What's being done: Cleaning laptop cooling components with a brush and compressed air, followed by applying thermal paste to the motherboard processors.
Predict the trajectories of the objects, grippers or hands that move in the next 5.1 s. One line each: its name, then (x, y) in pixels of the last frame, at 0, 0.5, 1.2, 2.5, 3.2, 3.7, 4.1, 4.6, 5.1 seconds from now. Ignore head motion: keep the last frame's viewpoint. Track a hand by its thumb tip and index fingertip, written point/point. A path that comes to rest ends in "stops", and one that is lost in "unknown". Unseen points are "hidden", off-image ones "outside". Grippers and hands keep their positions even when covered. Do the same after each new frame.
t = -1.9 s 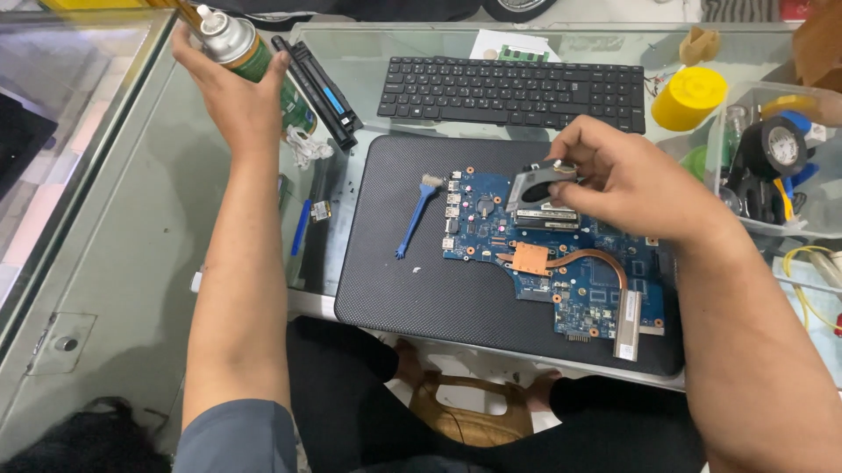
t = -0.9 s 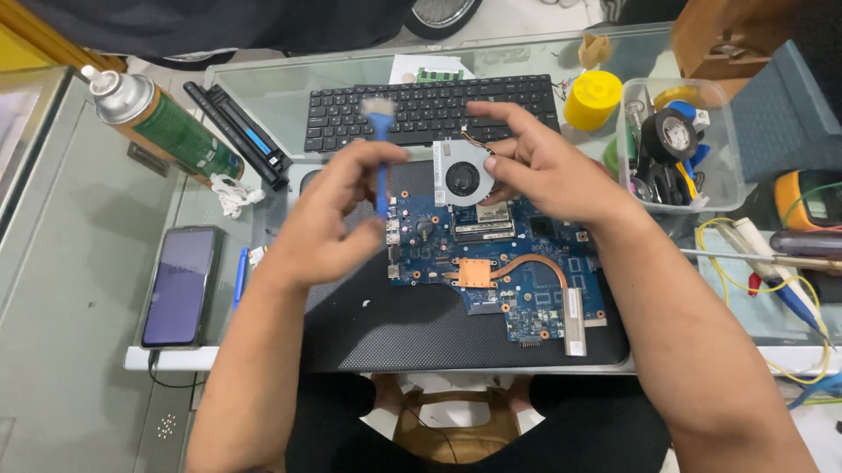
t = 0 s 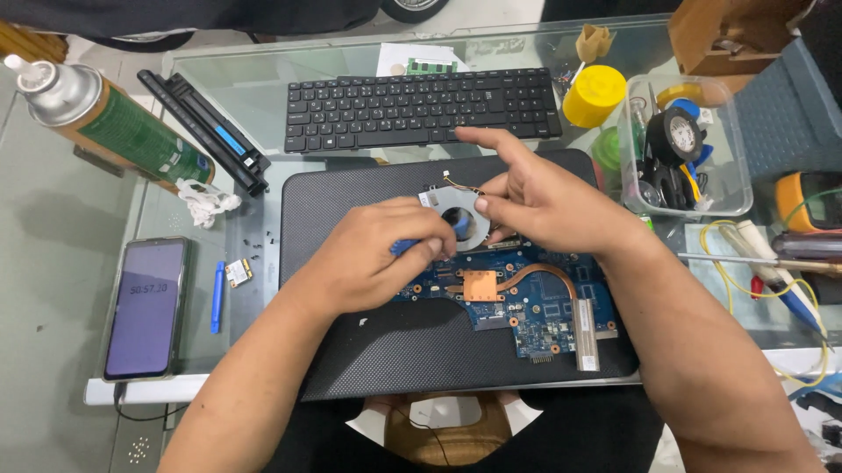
silver laptop cooling fan: (455, 218) (459, 220) (458, 224) (458, 224) (455, 223) (450, 213) (445, 198) (459, 180) (466, 186)
blue cleaning brush: (432, 236) (432, 242) (438, 240) (412, 220) (427, 227) (412, 210) (422, 231) (429, 230) (399, 226)
left hand: (436, 236)/(457, 249) (435, 246)/(457, 258) (439, 254)/(453, 262) (417, 225)/(440, 228) (440, 233)/(459, 233) (423, 211)/(441, 217) (429, 227)/(456, 242) (435, 235)/(455, 237) (406, 224)/(428, 240)
right hand: (481, 205)/(458, 134) (488, 206)/(462, 134) (484, 213)/(456, 138) (485, 211)/(453, 146) (481, 217)/(456, 137) (479, 210)/(460, 126) (478, 200)/(453, 151) (494, 182)/(471, 147) (503, 178)/(479, 148)

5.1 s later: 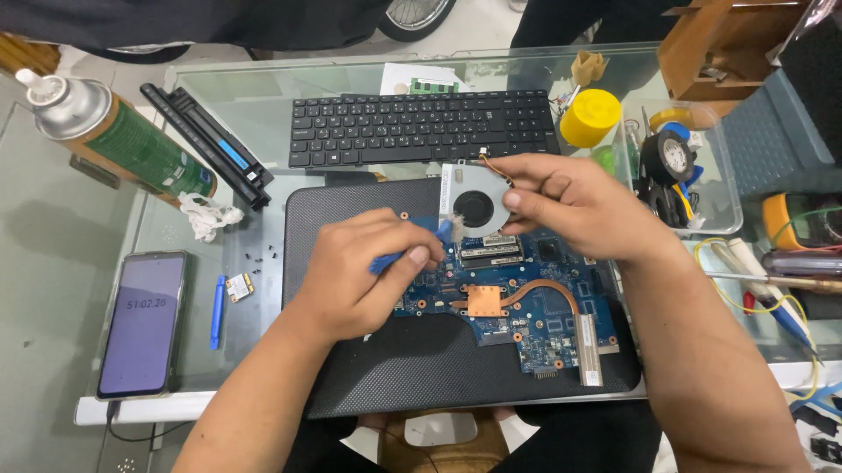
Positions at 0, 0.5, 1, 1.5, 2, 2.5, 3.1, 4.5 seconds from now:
silver laptop cooling fan: (472, 205) (466, 223) (476, 208) (467, 223) (454, 223) (456, 221) (460, 220) (469, 193)
blue cleaning brush: (414, 244) (414, 227) (415, 244) (413, 230) (443, 250) (432, 242) (413, 221) (361, 208)
left hand: (419, 242)/(440, 258) (419, 222)/(441, 227) (422, 239)/(439, 250) (414, 231)/(444, 239) (448, 256)/(473, 253) (435, 247)/(464, 238) (418, 223)/(440, 220) (360, 209)/(394, 208)
right hand: (509, 198)/(485, 168) (498, 217)/(473, 190) (513, 207)/(488, 177) (500, 216)/(476, 188) (487, 232)/(455, 207) (482, 233)/(459, 198) (493, 228)/(470, 193) (506, 201)/(489, 168)

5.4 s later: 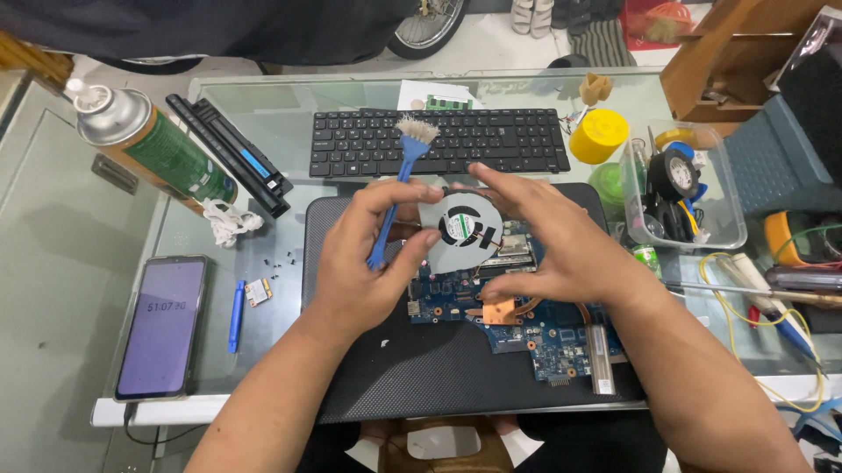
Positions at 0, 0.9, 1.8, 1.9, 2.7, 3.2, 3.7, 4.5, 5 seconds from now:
silver laptop cooling fan: (460, 229) (510, 225) (493, 232) (492, 236) (504, 240) (490, 277) (488, 275) (494, 270) (495, 268)
blue cleaning brush: (399, 191) (405, 242) (433, 264) (416, 238) (404, 231) (454, 291) (451, 319) (441, 282) (444, 291)
left hand: (430, 231)/(426, 197) (407, 245)/(417, 213) (446, 255)/(456, 264) (429, 233)/(437, 239) (412, 237)/(423, 232) (458, 290)/(481, 290) (464, 320)/(485, 322) (455, 283)/(470, 278) (460, 290)/(472, 297)
right hand: (482, 296)/(476, 168) (510, 281)/(514, 178) (498, 282)/(480, 191) (497, 282)/(481, 192) (529, 281)/(488, 194) (518, 316)/(460, 242) (517, 310)/(462, 240) (520, 303)/(467, 225) (523, 304)/(472, 225)

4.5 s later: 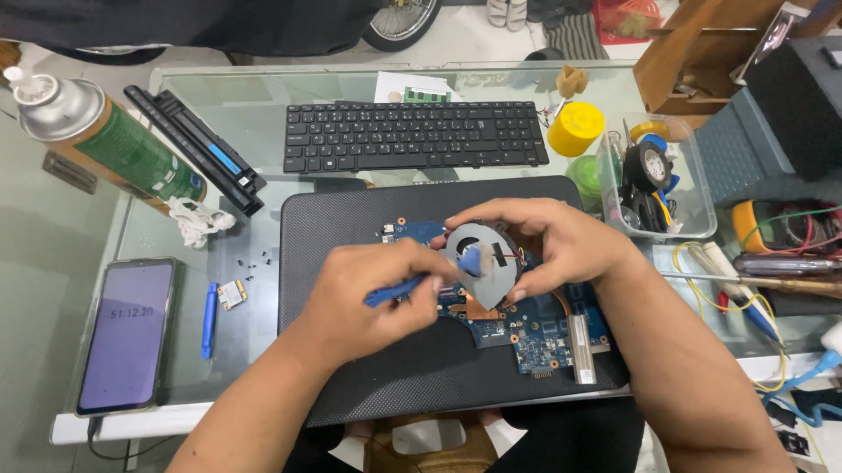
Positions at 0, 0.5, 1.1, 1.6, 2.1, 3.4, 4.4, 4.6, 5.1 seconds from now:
silver laptop cooling fan: (480, 263) (481, 260) (478, 231) (475, 230) (467, 228) (465, 228) (473, 222) stops
blue cleaning brush: (428, 277) (431, 286) (423, 265) (421, 262) (414, 242) (425, 257) (408, 241) (415, 242) (391, 216)
left hand: (442, 277)/(457, 272) (447, 284)/(459, 291) (440, 262)/(446, 260) (440, 258)/(446, 258) (430, 234)/(436, 230) (443, 249)/(451, 248) (419, 232)/(433, 227) (428, 234)/(440, 233) (399, 214)/(411, 203)
right hand: (507, 295)/(452, 218) (511, 296)/(457, 217) (486, 277)/(471, 191) (482, 278)/(467, 191) (469, 272)/(459, 191) (473, 268)/(453, 194) (474, 268)/(466, 181) stops

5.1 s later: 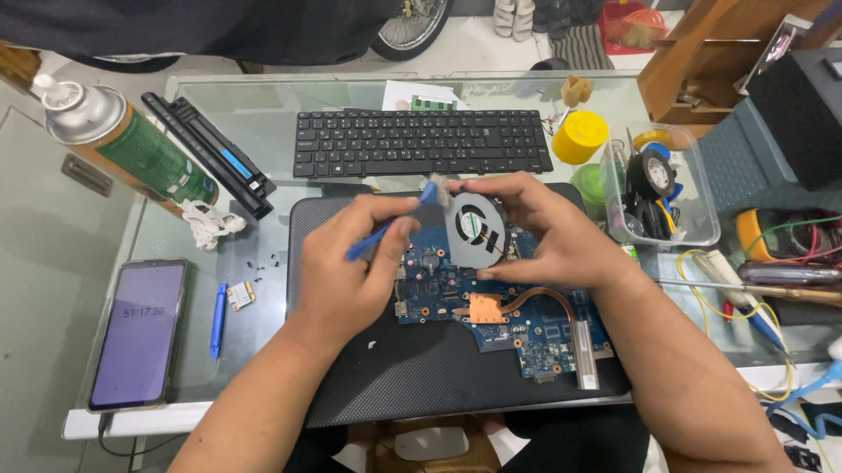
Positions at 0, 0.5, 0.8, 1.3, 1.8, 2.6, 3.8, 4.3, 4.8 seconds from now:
silver laptop cooling fan: (474, 230) (488, 226) (496, 223) (527, 201) (495, 294) (493, 214) (484, 229) (490, 249) (485, 246)
blue cleaning brush: (396, 222) (434, 255) (420, 252) (400, 209) (444, 249) (417, 246) (420, 254) (401, 226) (397, 233)
left hand: (403, 219)/(416, 209) (445, 253)/(465, 246) (432, 248)/(452, 245) (428, 243)/(441, 207) (448, 273)/(448, 273) (421, 251)/(436, 215) (437, 244)/(449, 243) (383, 208)/(424, 225) (399, 224)/(433, 235)
right hand: (480, 276)/(470, 187) (493, 272)/(470, 180) (503, 271)/(478, 179) (605, 201)/(491, 186) (540, 335)/(464, 249) (475, 260)/(481, 165) (482, 250)/(460, 185) (477, 286)/(460, 196) (469, 294)/(453, 195)

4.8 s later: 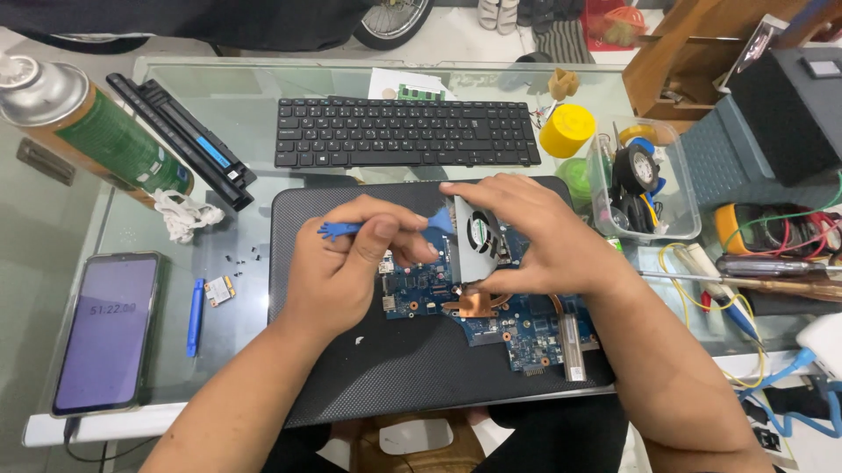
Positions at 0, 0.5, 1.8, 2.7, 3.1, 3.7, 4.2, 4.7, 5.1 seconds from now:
silver laptop cooling fan: (478, 239) (474, 241) (468, 249) (464, 255) (470, 251) (479, 244) (480, 244) (466, 245) (465, 245)
blue cleaning brush: (389, 226) (391, 217) (408, 266) (410, 270) (405, 264) (398, 264) (397, 261) (417, 286) (415, 287)
left hand: (393, 216)/(426, 227) (361, 210)/(412, 202) (434, 256)/(439, 265) (436, 265)/(431, 273) (430, 253)/(441, 266) (421, 261)/(442, 266) (422, 259)/(444, 256) (444, 297)/(447, 286) (437, 295)/(446, 297)
right hand: (461, 288)/(446, 186) (473, 301)/(449, 201) (463, 307)/(438, 207) (459, 308)/(438, 213) (463, 304)/(441, 207) (473, 292)/(449, 199) (474, 289)/(448, 198) (472, 271)/(440, 208) (478, 275)/(438, 207)

